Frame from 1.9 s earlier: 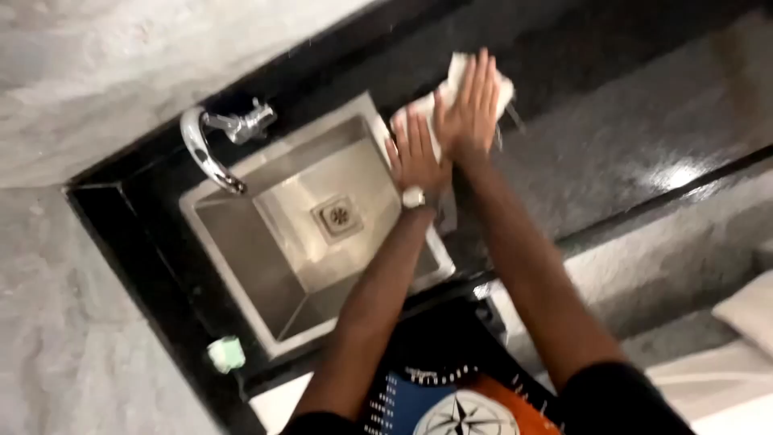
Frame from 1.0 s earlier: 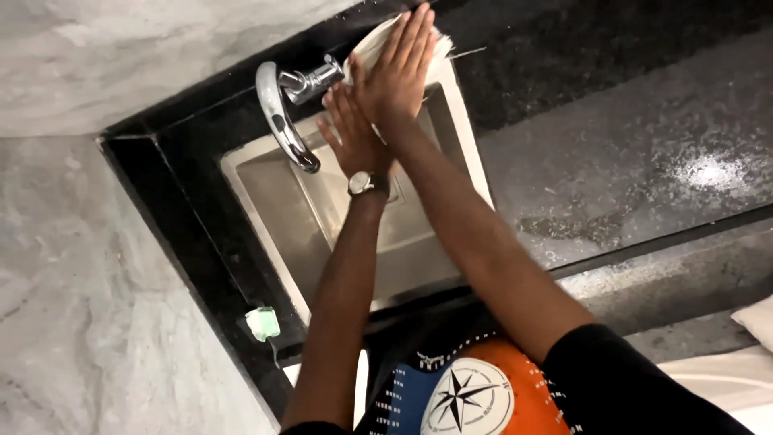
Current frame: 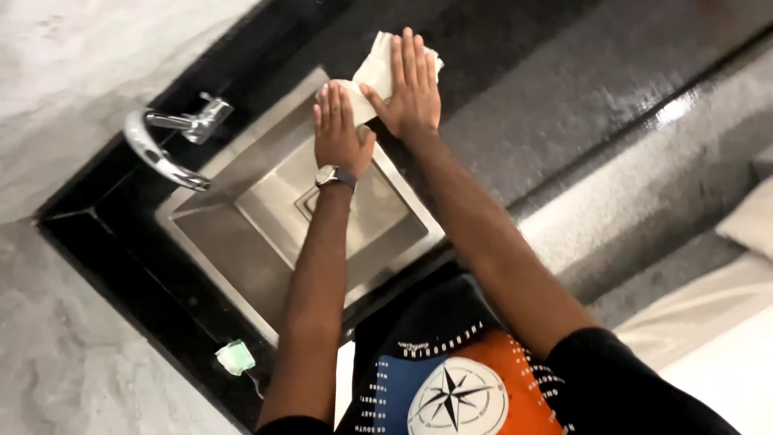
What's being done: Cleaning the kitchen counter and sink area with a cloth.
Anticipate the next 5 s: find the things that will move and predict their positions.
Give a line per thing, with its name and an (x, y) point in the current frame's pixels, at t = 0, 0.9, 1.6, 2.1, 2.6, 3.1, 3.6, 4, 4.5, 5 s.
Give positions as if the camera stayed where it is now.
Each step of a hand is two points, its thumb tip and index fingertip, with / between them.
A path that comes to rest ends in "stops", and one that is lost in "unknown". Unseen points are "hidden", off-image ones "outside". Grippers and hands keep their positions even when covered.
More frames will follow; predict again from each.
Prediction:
white cleaning cloth: (378, 75) (434, 221) (297, 375) (262, 405) (258, 398) (258, 398) (258, 398) (258, 398) (258, 398) (216, 357)
small green soap packet: (236, 356) (236, 356) (236, 356) (236, 356) (230, 353) (238, 347) (242, 353) (241, 356) (236, 343) (153, 264)
left hand: (370, 132)/(342, 86) (427, 276)/(412, 251) (293, 393)/(294, 392) (244, 407)/(220, 415) (246, 382)/(219, 393) (241, 379)/(229, 383) (246, 386)/(234, 383) (245, 393)/(235, 392) (253, 388)/(236, 379) (223, 338)/(185, 341)
right hand: (361, 84)/(400, 33) (422, 234)/(443, 189) (304, 350)/(285, 316) (242, 381)/(211, 358) (199, 381)/(192, 382) (206, 374)/(204, 371) (211, 389)/(202, 389) (224, 385)/(217, 386) (241, 379)/(223, 381) (150, 300)/(137, 297)

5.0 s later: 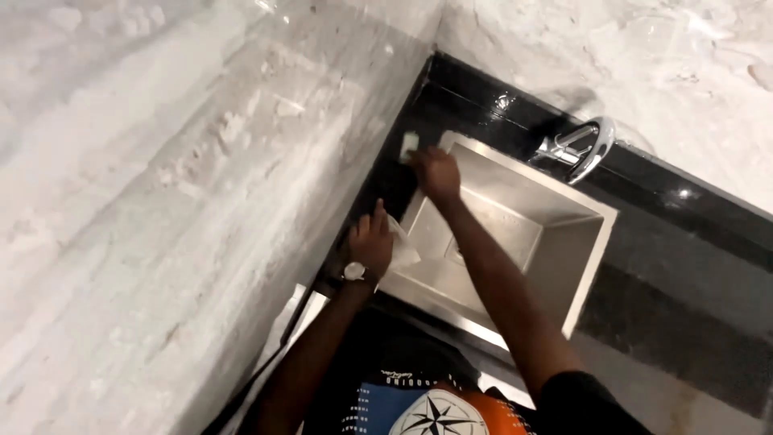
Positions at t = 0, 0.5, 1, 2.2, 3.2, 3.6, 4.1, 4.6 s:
white cleaning cloth: (396, 242) (387, 261) (393, 268) (439, 179) (548, 161) (579, 164) (546, 193) (546, 193)
small green soap packet: (409, 146) (425, 118) stops
left hand: (391, 235)/(382, 204) (371, 262)/(360, 235) (396, 284)/(371, 260) (434, 205)/(428, 182) (524, 180)/(527, 141) (548, 168)/(554, 134) (519, 191)/(528, 185) (523, 178)/(537, 178)
right hand: (412, 163)/(410, 152) (407, 219)/(420, 210) (402, 274)/(404, 264) (452, 199)/(461, 182) (554, 186)/(578, 175) (581, 164)/(612, 157) (543, 205)/(550, 185) (600, 184)/(619, 149)

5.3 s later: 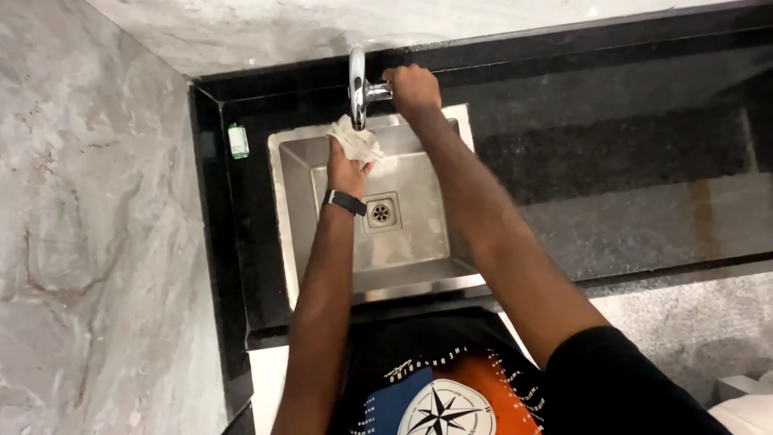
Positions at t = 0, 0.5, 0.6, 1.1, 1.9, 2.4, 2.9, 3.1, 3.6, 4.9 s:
white cleaning cloth: (356, 143) (364, 150) (365, 150) (373, 147) (369, 144) (363, 150) (383, 207) (381, 198) hidden (395, 190)
left hand: (331, 132)/(354, 125) (341, 135)/(361, 137) (347, 132)/(367, 134) (370, 126)/(372, 130) (351, 126)/(362, 133) (360, 129)/(357, 134) (362, 165)/(366, 171) (374, 188)/(372, 189) (374, 196)/(378, 207) (381, 171)/(392, 193)
right hand: (396, 82)/(384, 77) (394, 85)/(385, 82) (390, 86)/(389, 87) (392, 89)/(388, 83) (388, 85)/(386, 79) (387, 116)/(392, 79) (381, 219)/(374, 192) (381, 204)/(382, 192) (380, 228)/(361, 200) (402, 194)/(404, 177)

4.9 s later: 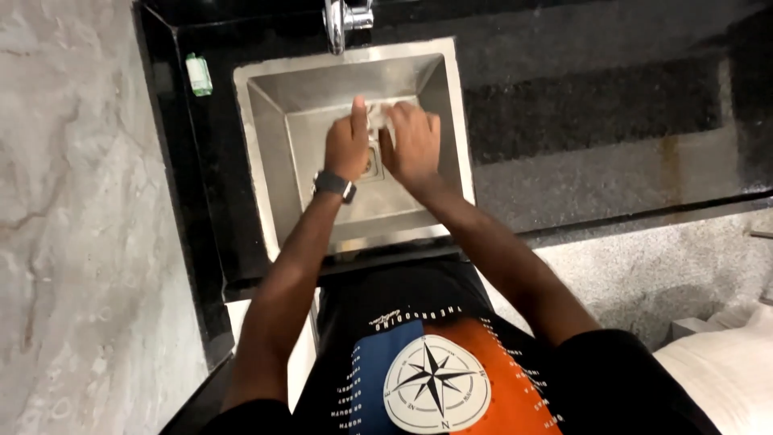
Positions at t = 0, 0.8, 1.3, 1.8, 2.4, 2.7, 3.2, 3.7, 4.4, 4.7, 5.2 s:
white cleaning cloth: (376, 123) hidden hidden (366, 150) (366, 156) (376, 185) (395, 192) (396, 189) (508, 187) (555, 174) (525, 190)
left hand: (360, 102)/(372, 130) (358, 117)/(355, 149) (384, 142)/(374, 166) (345, 137)/(350, 151) (326, 127)/(351, 144) (327, 135)/(354, 137) (372, 167)/(374, 170) (365, 161)/(367, 154) (519, 165)/(508, 166) (549, 183)/(557, 177) (492, 230)/(501, 233)
right hand: (384, 127)/(385, 105) (361, 125)/(373, 131) (376, 168)/(376, 168) (386, 151)/(381, 145) (385, 168)/(384, 150) (383, 178)/(379, 164) (397, 191)/(410, 159) (423, 179)/(430, 150) (518, 201)/(519, 180) (562, 198)/(575, 197) (532, 243)/(531, 233)

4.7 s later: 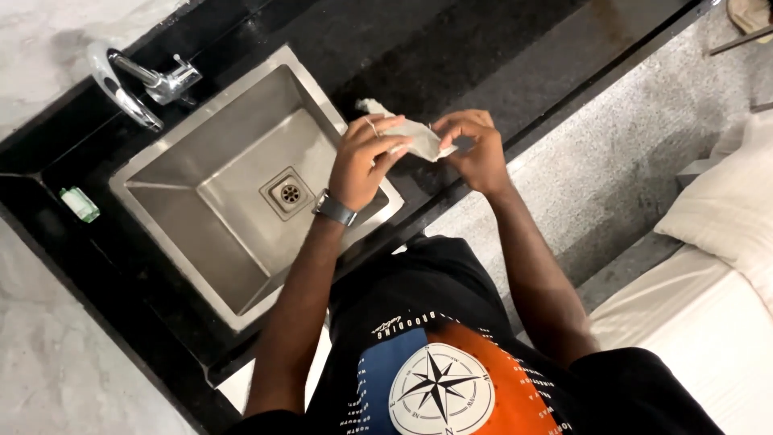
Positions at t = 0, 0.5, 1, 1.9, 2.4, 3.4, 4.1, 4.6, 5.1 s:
white cleaning cloth: (411, 135) (417, 154) (421, 156) (418, 151) (419, 148) (419, 127) (410, 192) (408, 233) (420, 216)
left hand: (403, 150)/(408, 140) (407, 206)/(418, 203) (397, 157)/(414, 125) (420, 190)/(419, 178) (419, 180)/(417, 168) (418, 154)/(403, 123) (405, 217)/(394, 192) (408, 258)/(401, 237) (415, 241)/(408, 229)
right hand: (437, 151)/(443, 146) (449, 198)/(442, 191) (448, 192)/(440, 185) (451, 193)/(444, 179) (452, 177)/(448, 153) (426, 154)/(425, 123) (415, 217)/(411, 188) (419, 250)/(411, 230) (424, 244)/(420, 226)

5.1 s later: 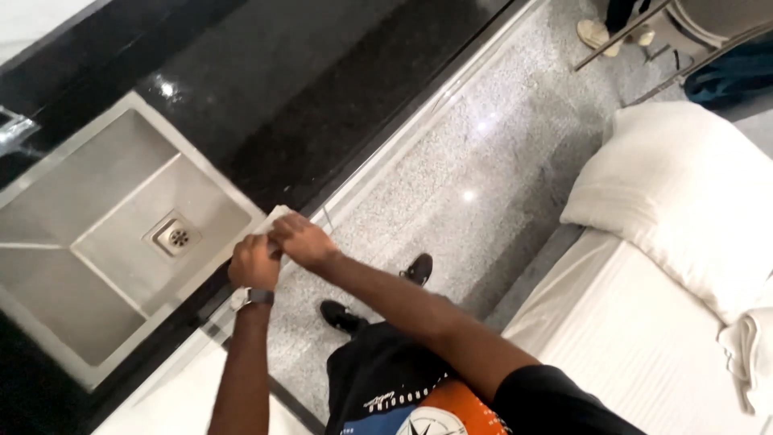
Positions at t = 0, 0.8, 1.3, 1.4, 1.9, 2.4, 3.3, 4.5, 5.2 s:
white cleaning cloth: (273, 225) (376, 141) (429, 87) (444, 72) outside outside outside outside outside
left hand: (276, 252)/(266, 241) (373, 167)/(366, 154) (427, 113)/(420, 101) (442, 97)/(435, 84) (510, 13)/outside outside outside outside outside
right hand: (279, 251)/(271, 233) (408, 165)/(380, 137) (455, 112)/(434, 78) (469, 98)/(449, 64) outside outside outside outside outside

